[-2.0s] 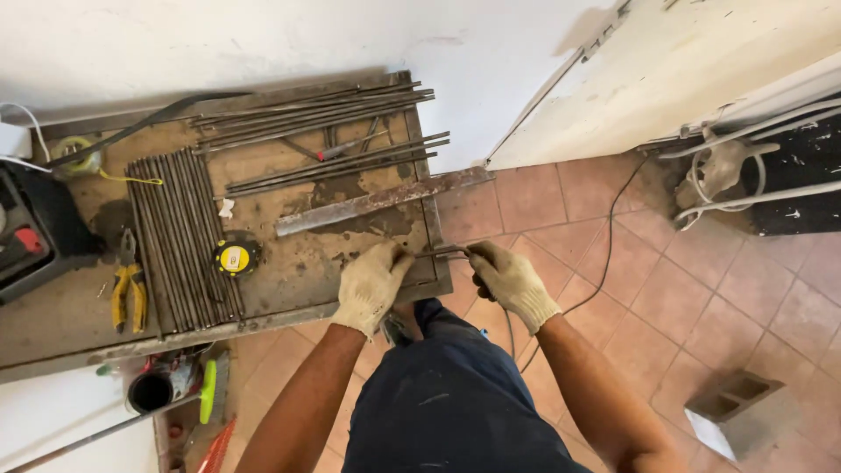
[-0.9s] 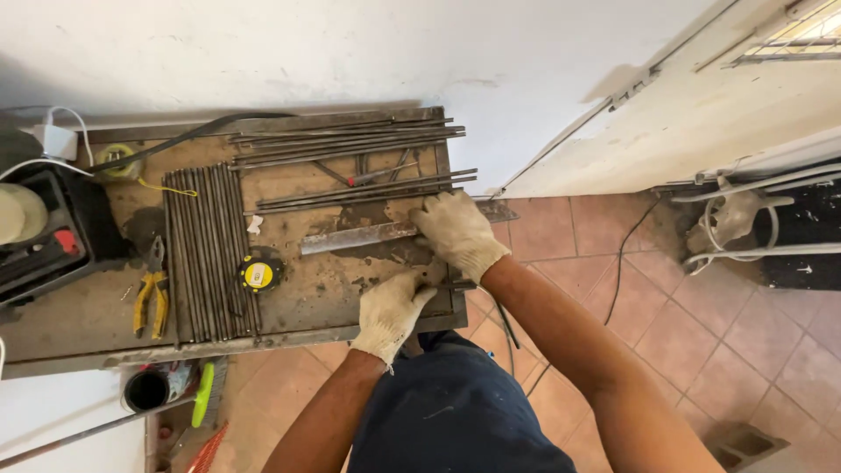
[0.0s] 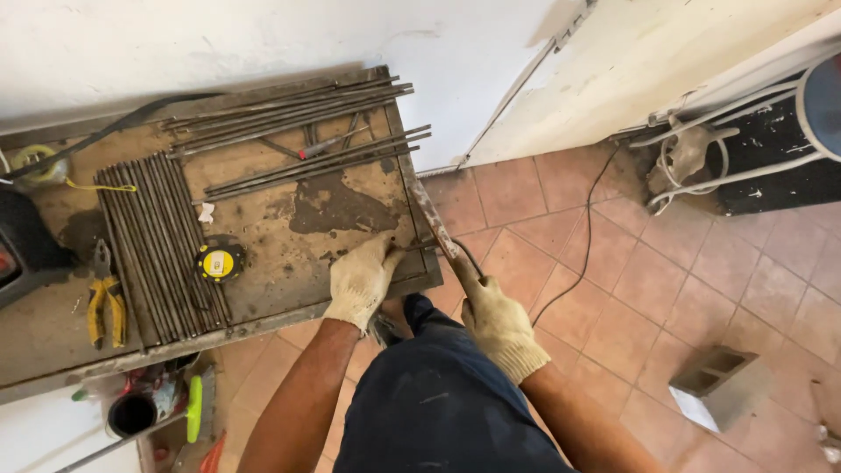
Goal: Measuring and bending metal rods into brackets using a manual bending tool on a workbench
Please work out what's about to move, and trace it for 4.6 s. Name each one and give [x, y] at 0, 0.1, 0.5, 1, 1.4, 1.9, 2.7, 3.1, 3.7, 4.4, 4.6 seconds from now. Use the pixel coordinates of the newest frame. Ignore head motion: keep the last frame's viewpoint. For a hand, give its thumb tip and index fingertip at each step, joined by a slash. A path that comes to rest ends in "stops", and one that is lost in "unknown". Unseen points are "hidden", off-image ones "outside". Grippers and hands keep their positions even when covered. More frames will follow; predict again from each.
rusty metal bending bar: [453, 256] [460, 259] [464, 257] [545, 306] [541, 350] [522, 332] [498, 330] [498, 331] [550, 280] [383, 187] [383, 187]
left hand: [405, 251]/[393, 254] [405, 251]/[390, 256] [404, 249]/[393, 249] [403, 253]/[391, 244] [405, 252]/[391, 262] [407, 252]/[399, 266] [413, 255]/[390, 269] [414, 254]/[390, 269] [408, 245]/[395, 255] [368, 306]/[369, 276] [363, 307]/[374, 273]
right hand: [465, 303]/[453, 249] [465, 303]/[458, 251] [471, 298]/[461, 245] [546, 324]/[534, 327] [549, 354]/[548, 379] [529, 341]/[527, 358] [494, 317]/[492, 344] [493, 317]/[489, 344] [562, 283]/[552, 287] [456, 240]/[463, 249] [446, 240]/[448, 257]

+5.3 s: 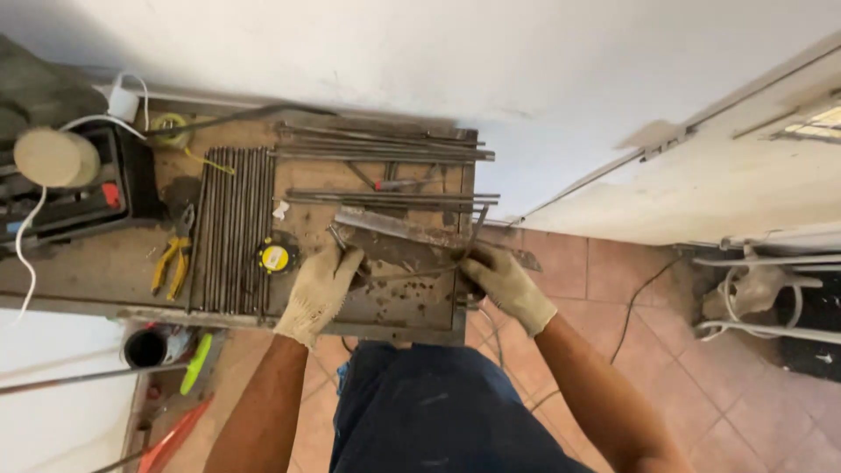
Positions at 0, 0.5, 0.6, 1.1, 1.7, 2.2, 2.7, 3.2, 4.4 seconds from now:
U-shaped bent metal rod: [411, 275] [385, 267] [383, 264] [386, 266] [389, 277] stops
yellow and black tape measure: [276, 256] [276, 256] [276, 256] [276, 256] [276, 256] [284, 253] [384, 309] [393, 316] [504, 221]
left hand: [358, 253]/[350, 265] [334, 251]/[331, 256] [329, 250]/[328, 252] [332, 258]/[330, 259] [341, 239]/[339, 248] [307, 253]/[285, 232] [392, 335]/[382, 286] [374, 307]/[384, 287] [339, 185]/[348, 184]
right hand: [457, 268]/[454, 259] [435, 261]/[439, 257] [434, 263]/[438, 259] [437, 277]/[448, 270] [436, 268]/[446, 271] [468, 284]/[475, 289] [400, 332]/[405, 286] [395, 332]/[381, 280] [490, 220]/[496, 216]

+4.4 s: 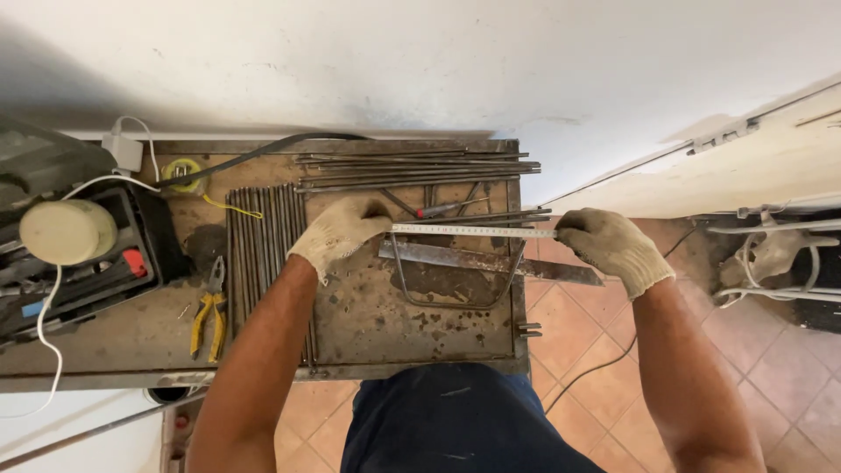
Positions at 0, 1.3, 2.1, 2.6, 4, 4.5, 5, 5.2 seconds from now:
U-shaped bent metal rod: [451, 306] [451, 306] [451, 306] [451, 306] [451, 306] [448, 307] [444, 238] [440, 243]
yellow and black tape measure: [565, 234] [564, 235] [569, 238] [568, 236] [359, 304] [326, 302] stops
left hand: [391, 224]/[396, 218] [397, 220]/[404, 216] [400, 222]/[403, 223] [401, 221]/[404, 221] [383, 310]/[357, 267] [411, 282]/[385, 284] [379, 215]/[382, 223] [383, 209]/[385, 209]
right hand: [556, 238]/[556, 229] [557, 238]/[559, 236] [557, 238]/[557, 236] [555, 232]/[557, 229] [462, 309]/[462, 263] [501, 264]/[515, 259] [499, 234]/[501, 215] [507, 223]/[503, 212]

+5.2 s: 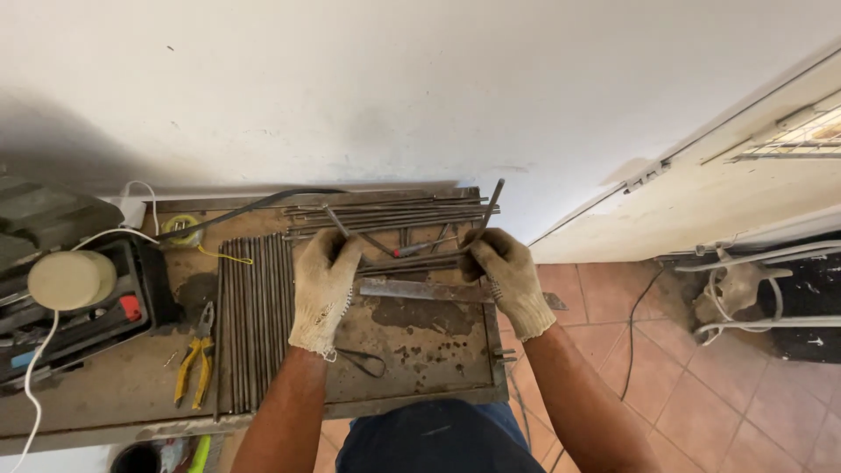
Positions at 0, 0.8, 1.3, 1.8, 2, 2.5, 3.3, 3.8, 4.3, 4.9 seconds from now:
left hand: [358, 236]/[361, 239] [373, 263]/[375, 256] [376, 265]/[377, 257] [376, 263]/[378, 255] [374, 265]/[375, 256] [375, 265]/[375, 257] stops
right hand: [467, 246]/[463, 239] [458, 264]/[460, 249] [461, 262]/[461, 249] [466, 261]/[465, 247] [467, 263]/[463, 247] [459, 266]/[457, 252] stops

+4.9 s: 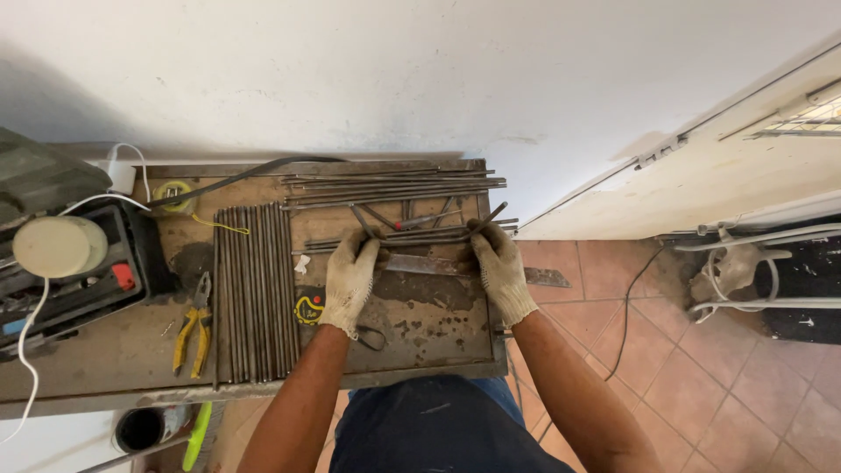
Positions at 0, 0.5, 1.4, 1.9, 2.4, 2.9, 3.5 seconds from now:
U-shaped bent metal rod: [424, 240] [420, 374] [370, 377] [381, 363] [360, 360] stops
yellow and black tape measure: [310, 307] [310, 307] [218, 244] [218, 260] [218, 260] [230, 256] [408, 320]
red-tipped grey marker: [414, 223] [414, 223] [414, 223] [414, 223] [414, 223] [408, 217] [447, 306]
left hand: [374, 240]/[380, 237] [357, 322]/[364, 311] [265, 257]/[240, 234] [386, 242]/[378, 234] [338, 304]/[333, 291] [238, 274]/[251, 242] [393, 302]/[408, 284]
right hand: [466, 240]/[461, 224] [485, 343]/[470, 336] [429, 351]/[433, 347] [442, 334]/[452, 323] [452, 274]/[455, 260] [429, 225]/[418, 220] [434, 323]/[427, 300]

